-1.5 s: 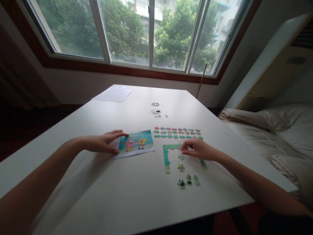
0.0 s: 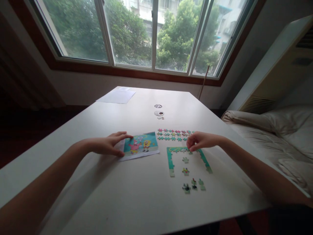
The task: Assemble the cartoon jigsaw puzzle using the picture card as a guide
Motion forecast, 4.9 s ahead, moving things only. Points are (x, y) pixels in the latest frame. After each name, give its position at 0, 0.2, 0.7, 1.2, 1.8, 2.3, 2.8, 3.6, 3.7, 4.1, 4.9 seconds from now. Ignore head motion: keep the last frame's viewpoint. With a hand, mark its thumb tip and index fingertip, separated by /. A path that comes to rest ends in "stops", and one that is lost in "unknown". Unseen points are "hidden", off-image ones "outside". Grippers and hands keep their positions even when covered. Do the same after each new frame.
light green edge puzzle piece: (189, 149) (192, 160) (192, 161) (192, 161) (192, 161) (192, 161) (192, 161) (192, 161) (192, 161) (192, 161) hidden
pink and green puzzle piece: (163, 118) (163, 118) (163, 118) (163, 118) (191, 161) (195, 172) stops
light green edge puzzle piece: (159, 118) (159, 118) (159, 118) (159, 118) (159, 118) (159, 118) (159, 118) (168, 128) (174, 131) (186, 150) (176, 171)
left hand: (123, 154)/(131, 137) (123, 154)/(131, 136) (123, 155)/(131, 137) (123, 155)/(131, 137) (123, 154)/(131, 137) (123, 154)/(131, 137) (123, 153)/(131, 137) (121, 152)/(129, 135) (124, 147)/(130, 134) (151, 164)/(157, 164) (162, 183)/(170, 179)
right hand: (190, 151)/(189, 150) (192, 162)/(192, 160) (175, 129)/(174, 129) (162, 120)/(163, 118) (191, 161)/(191, 158) (192, 164)/(192, 160) (165, 124)/(162, 121) (168, 129)/(169, 127) (174, 134)/(174, 132) (187, 152)/(186, 150) (178, 171)/(176, 170)

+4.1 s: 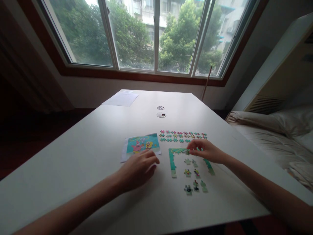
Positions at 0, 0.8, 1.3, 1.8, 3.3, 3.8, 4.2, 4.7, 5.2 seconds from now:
light green edge puzzle piece: (187, 151) (177, 172) (178, 174) (177, 174) (180, 173) stops
left hand: (153, 165)/(158, 165) (164, 184)/(171, 181) (166, 184)/(172, 178) (170, 181)/(177, 181) (168, 183)/(179, 179) stops
right hand: (188, 153)/(188, 152) (180, 173)/(178, 171) (189, 161)/(189, 162) (182, 177)/(180, 178) (194, 178)/(193, 178) (197, 168)/(191, 168) (203, 177)/(198, 176) (204, 185)/(200, 179) (200, 178)/(200, 174)

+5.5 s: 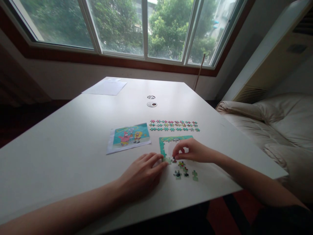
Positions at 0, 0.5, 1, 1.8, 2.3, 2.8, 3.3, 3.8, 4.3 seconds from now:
yellow and green puzzle piece: (181, 164) (181, 164) (181, 164) (181, 164) (181, 164) (180, 163) (181, 166) (174, 157) (172, 156)
right hand: (175, 160)/(174, 159) (172, 158)/(172, 160) (173, 155)/(174, 156) (189, 137)/(185, 138) (185, 146)/(184, 146) (179, 167)/(181, 162) (181, 172)/(182, 166) (174, 156)/(175, 156) (172, 157)/(174, 156)

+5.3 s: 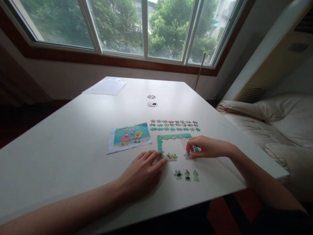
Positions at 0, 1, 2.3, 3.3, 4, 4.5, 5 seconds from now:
green edge puzzle piece: (196, 175) (196, 174) (199, 164) stops
right hand: (192, 159)/(192, 155) (201, 184)/(198, 170) (195, 152)/(194, 151) (196, 153)/(198, 152) (197, 153)/(200, 151) (199, 151)/(201, 150) (190, 158)/(191, 151)

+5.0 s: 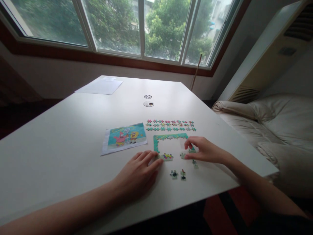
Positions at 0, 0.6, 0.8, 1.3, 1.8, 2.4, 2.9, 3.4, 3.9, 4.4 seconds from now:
right hand: (186, 158)/(187, 151) (186, 158)/(187, 156) (189, 153)/(189, 151) (189, 150)/(189, 151) (189, 155)/(190, 153) (189, 154)/(192, 152) (196, 156)/(186, 138) (195, 158)/(185, 137) (195, 159)/(186, 138) (195, 160)/(193, 154)

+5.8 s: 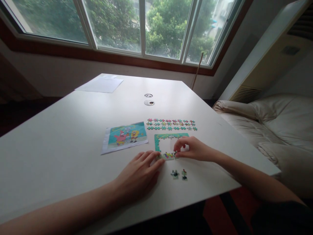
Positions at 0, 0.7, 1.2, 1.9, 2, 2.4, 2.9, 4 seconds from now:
black and green puzzle piece: (175, 174) (175, 174) (174, 174) (179, 154) (181, 151) (179, 155) stops
right hand: (176, 157)/(177, 153) (175, 155)/(176, 153) (178, 183)/(176, 170) (181, 158)/(183, 155) (181, 153)/(183, 151) (180, 155)/(180, 154) (186, 146)/(184, 142) (192, 181)/(188, 168)

